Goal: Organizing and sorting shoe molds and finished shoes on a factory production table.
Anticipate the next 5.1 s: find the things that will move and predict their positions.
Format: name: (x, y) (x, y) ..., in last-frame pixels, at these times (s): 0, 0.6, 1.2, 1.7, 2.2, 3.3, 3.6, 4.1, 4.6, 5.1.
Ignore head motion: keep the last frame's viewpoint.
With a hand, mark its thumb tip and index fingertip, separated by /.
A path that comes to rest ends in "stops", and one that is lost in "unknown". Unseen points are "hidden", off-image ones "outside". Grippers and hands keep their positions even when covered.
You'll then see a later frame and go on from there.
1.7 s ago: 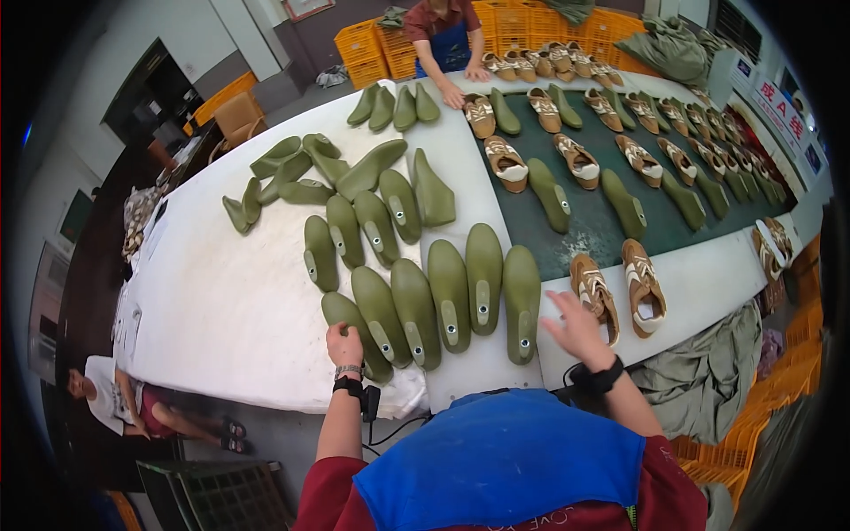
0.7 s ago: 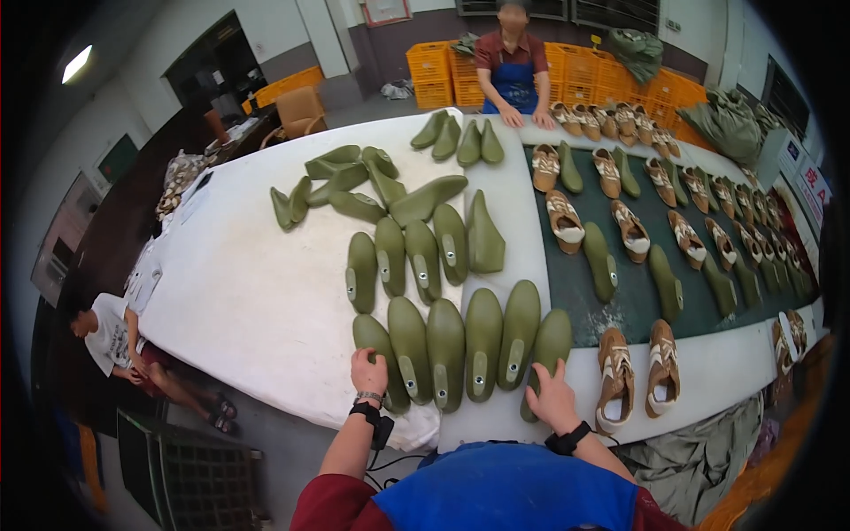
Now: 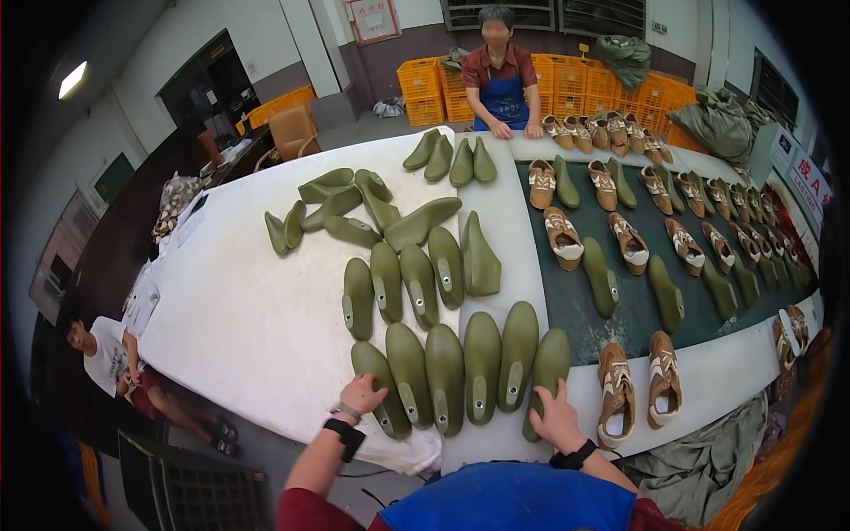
green plastic shoe last: (547, 377) (543, 366) (543, 367) (552, 373) (555, 391) (569, 311) (563, 313) (575, 319) stops
green plastic shoe last: (352, 231) (344, 229) (318, 300) (337, 367) stops
brown sneaker with white stripes: (615, 394) (615, 394) (615, 394) (615, 394) (615, 394) (615, 394) (615, 394) (616, 391) (611, 369) (564, 245)
left hand: (379, 389)/(370, 383) (374, 232)/(364, 223) (320, 310)/(318, 308) (349, 392)/(332, 371) (390, 389)/(383, 388) (383, 397)/(379, 392) (381, 394)/(376, 389) (386, 398)/(382, 393) stops
right hand: (534, 413)/(539, 390) (544, 430)/(548, 406) (537, 425)/(541, 400) (531, 420)/(544, 383) (548, 436)/(555, 399) (571, 337)/(578, 327) (560, 341)/(568, 330) (610, 443)/(622, 430) (611, 406)/(623, 399) (567, 261)/(571, 264)

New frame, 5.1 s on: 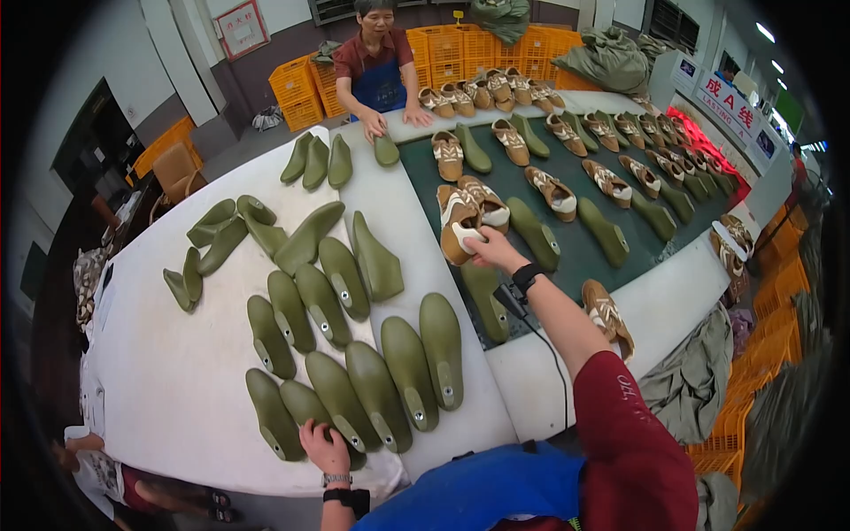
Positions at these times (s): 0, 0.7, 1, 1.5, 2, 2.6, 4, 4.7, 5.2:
green plastic shoe last: (486, 300) (486, 300) (486, 300) (486, 300) (486, 300) (499, 281) (486, 281) stops
brown sneaker with white stripes: (458, 223) (438, 224) (442, 221) (441, 224) (443, 243) (459, 237) (448, 264) (522, 298) (510, 280)
right hand: (465, 240)/(471, 241) (448, 240)/(456, 241) (451, 239)/(461, 241) (449, 244)/(456, 243) (458, 263)/(464, 261) (490, 304)/(501, 283) (478, 274)/(483, 256) (512, 332)/(513, 310) (500, 308)/(499, 286)

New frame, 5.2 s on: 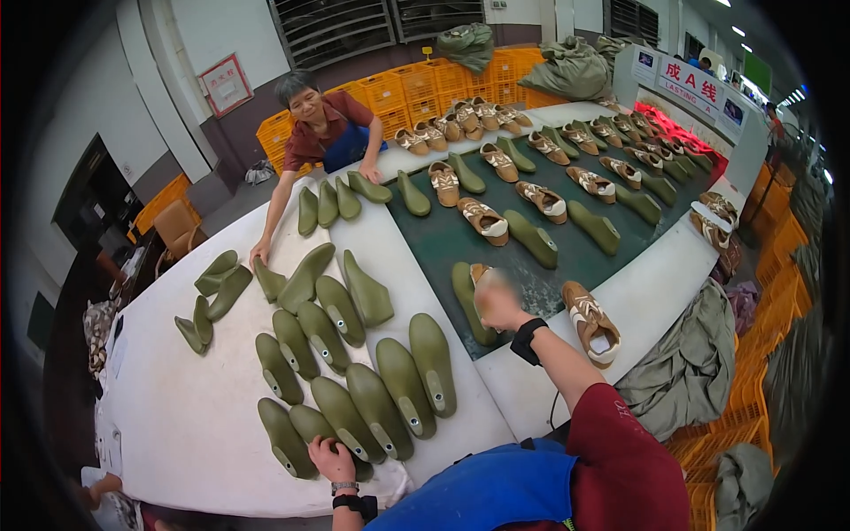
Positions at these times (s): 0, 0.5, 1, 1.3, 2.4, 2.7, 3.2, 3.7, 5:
green plastic shoe last: (471, 303) (471, 303) (471, 303) (471, 303) (471, 291) (485, 288) stops
brown sneaker with white stripes: (489, 292) (475, 253) (430, 249) (420, 252) (431, 252) (431, 252) (431, 252) (431, 252) (445, 245)
left hand: (336, 447)/(333, 444) (336, 449)/(333, 446) (337, 453)/(332, 448) (336, 455)/(329, 449) (335, 454)/(330, 451) (333, 444)/(314, 435) (344, 454)/(313, 450) (356, 470)/(336, 466) (340, 440)/(334, 446)
right hand: (485, 320)/(482, 300) (484, 280)/(482, 262) (429, 279)/(432, 257) (425, 284)/(425, 266) (477, 318)/(477, 292) (480, 414)/(468, 393) (427, 394)/(421, 361) (489, 396)/(480, 367) (452, 265)/(463, 264)

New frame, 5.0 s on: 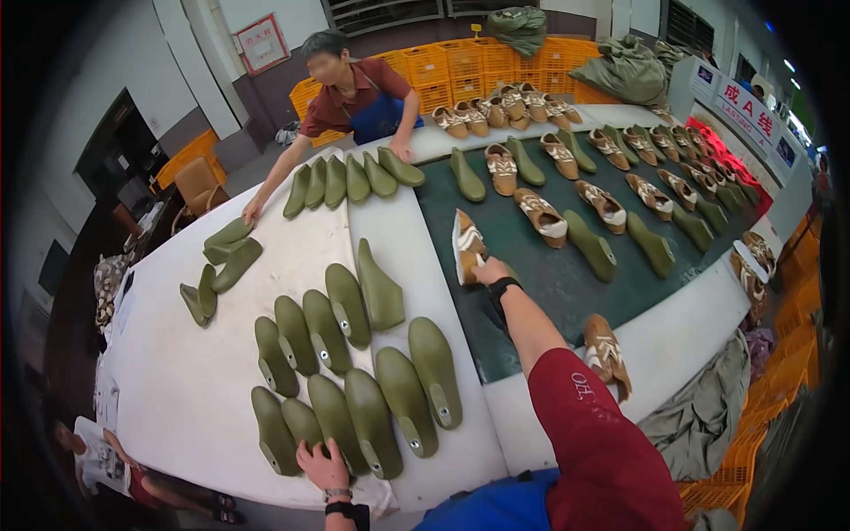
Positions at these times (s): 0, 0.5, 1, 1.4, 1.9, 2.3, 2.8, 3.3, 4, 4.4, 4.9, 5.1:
green plastic shoe last: (510, 287) (510, 287) (512, 299) (518, 296) (538, 291) stops
green plastic shoe last: (275, 430) (275, 430) (275, 430) (275, 430) (275, 430) (275, 430) (275, 423) (290, 454) (290, 446) (293, 434) stops
green plastic shoe last: (436, 372) (436, 372) (436, 372) (436, 372) (436, 372) (421, 366) (419, 372) (425, 372) (506, 394) (513, 394) (521, 400) (518, 398)
left hand: (328, 443)/(321, 447) (328, 450)/(321, 456) (323, 439)/(317, 446) (329, 432)/(320, 438) (337, 435)/(321, 436) (325, 443)/(309, 433) (276, 429)/(260, 418) (295, 464)/(274, 450) (300, 455)/(280, 442) (298, 442)/(281, 427) (307, 429)/(303, 429) (306, 431)/(304, 431)
right hand: (473, 270)/(486, 269) (456, 271)/(452, 269) (527, 328)/(526, 299) (534, 324)/(527, 296) (399, 411)/(408, 383) (395, 408)/(410, 389) (396, 410)/(412, 392) (413, 400)/(424, 390) (503, 427)/(506, 418) (501, 428)/(508, 410) (523, 432)/(539, 407) (521, 429)/(537, 405)

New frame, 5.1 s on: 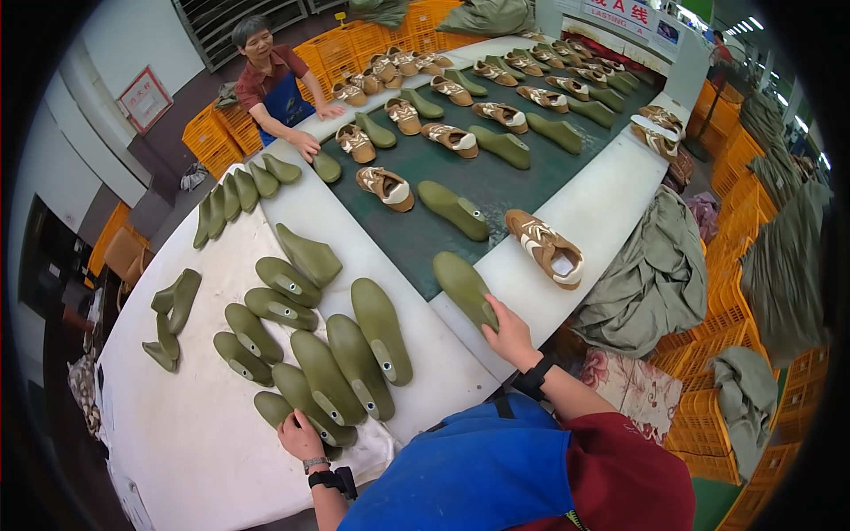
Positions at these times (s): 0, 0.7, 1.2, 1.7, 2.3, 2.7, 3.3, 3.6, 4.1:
green plastic shoe last: (467, 291) (400, 247) (412, 240) stops
brown sneaker with white stripes: (545, 248) (545, 248) (553, 248) (538, 268) (486, 331) (471, 326) (366, 205) (349, 195) (357, 200)
left hand: (296, 412)/(296, 415) (300, 416)/(298, 418) (295, 409)/(294, 412) (303, 403)/(297, 404) (301, 411)/(300, 414) (302, 415)/(301, 419) (306, 423)/(305, 426) (304, 424)/(303, 427) (319, 418)/(306, 409)
right hand: (487, 326)/(491, 296) (421, 275)/(419, 244) (565, 281)/(567, 272) (540, 309)/(544, 298) (524, 363)/(523, 353) (519, 360)/(512, 348) (373, 214)/(380, 215) (384, 222)/(371, 214) (515, 357)/(505, 347)

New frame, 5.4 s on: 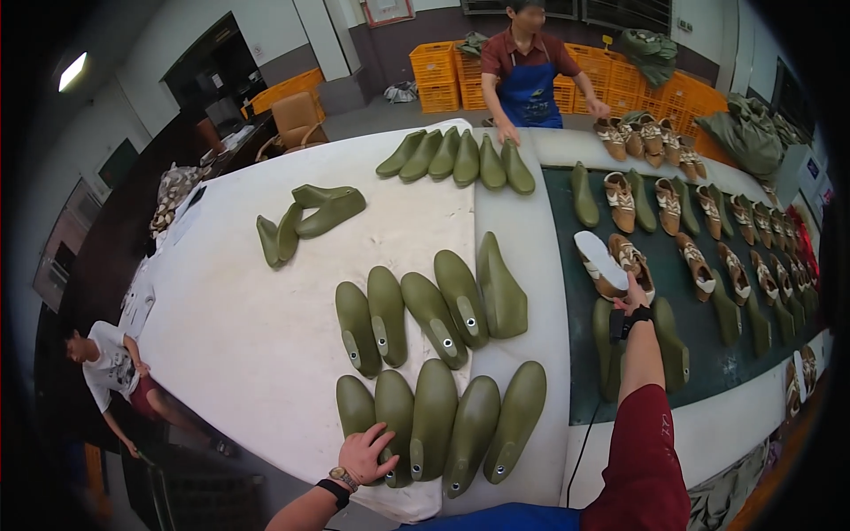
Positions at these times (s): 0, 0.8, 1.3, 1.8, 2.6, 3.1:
brown sneaker with white stripes: (602, 265) (582, 249) (562, 257) (571, 262) (587, 277) (526, 317)
left hand: (396, 457)/(391, 435) (396, 454)/(391, 433) (386, 458)/(382, 435) (386, 455)/(386, 431) (391, 451)/(388, 429) (371, 399)/(365, 382)
right hand: (628, 270)/(627, 284) (597, 287)/(608, 260) (561, 288)/(564, 281) (563, 296)/(569, 291) (582, 310)/(583, 293) outside/(513, 524)

